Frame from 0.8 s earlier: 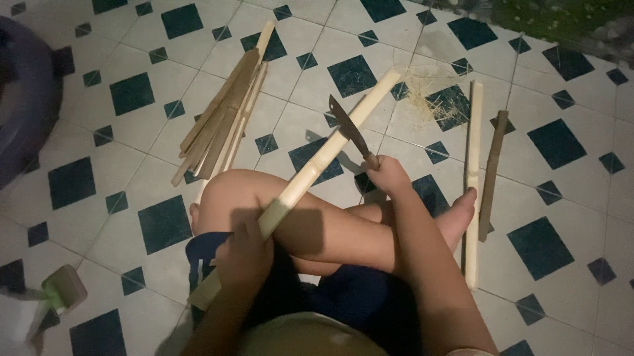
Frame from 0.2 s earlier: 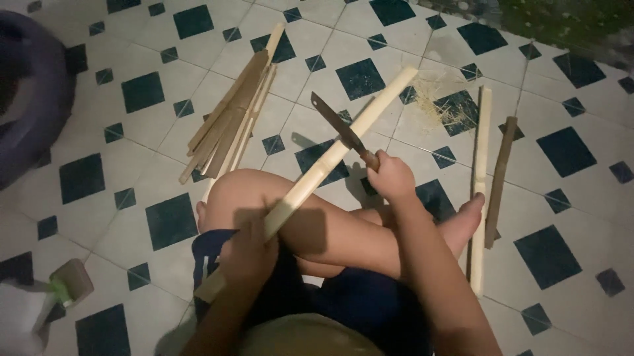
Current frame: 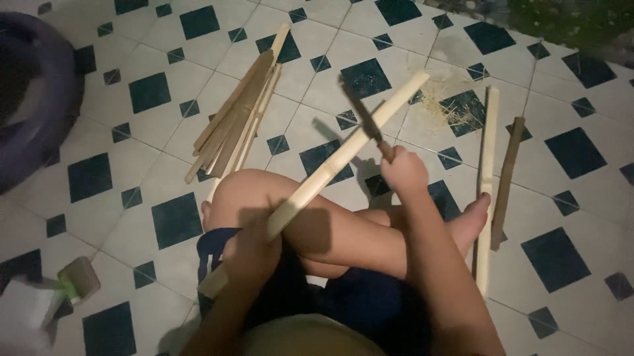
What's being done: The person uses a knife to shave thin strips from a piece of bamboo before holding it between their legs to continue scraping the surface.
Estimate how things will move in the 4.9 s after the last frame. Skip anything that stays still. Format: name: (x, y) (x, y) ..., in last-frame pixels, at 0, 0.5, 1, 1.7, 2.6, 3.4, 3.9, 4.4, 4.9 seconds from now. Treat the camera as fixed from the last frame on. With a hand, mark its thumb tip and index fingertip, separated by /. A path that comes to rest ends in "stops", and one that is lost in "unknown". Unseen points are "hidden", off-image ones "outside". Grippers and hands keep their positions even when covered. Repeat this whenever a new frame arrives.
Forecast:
dark-bladed knife with wooden handle: (369, 124) (377, 113) (387, 114) (350, 135) (386, 123) (385, 130) stops
left hand: (270, 222)/(270, 234) (278, 215)/(270, 226) (276, 217)/(270, 228) (274, 222)/(269, 213) (272, 216)/(265, 191) (276, 222)/(269, 227) (279, 230)/(270, 229) (284, 234)/(270, 211) (285, 231)/(262, 193)
right hand: (384, 161)/(394, 156) (390, 151)/(394, 152) (401, 152)/(405, 157) (383, 156)/(386, 157) (408, 152)/(410, 152) (393, 154)/(401, 156) (404, 165)/(405, 167) (408, 162)/(414, 165) (413, 162)/(416, 165)

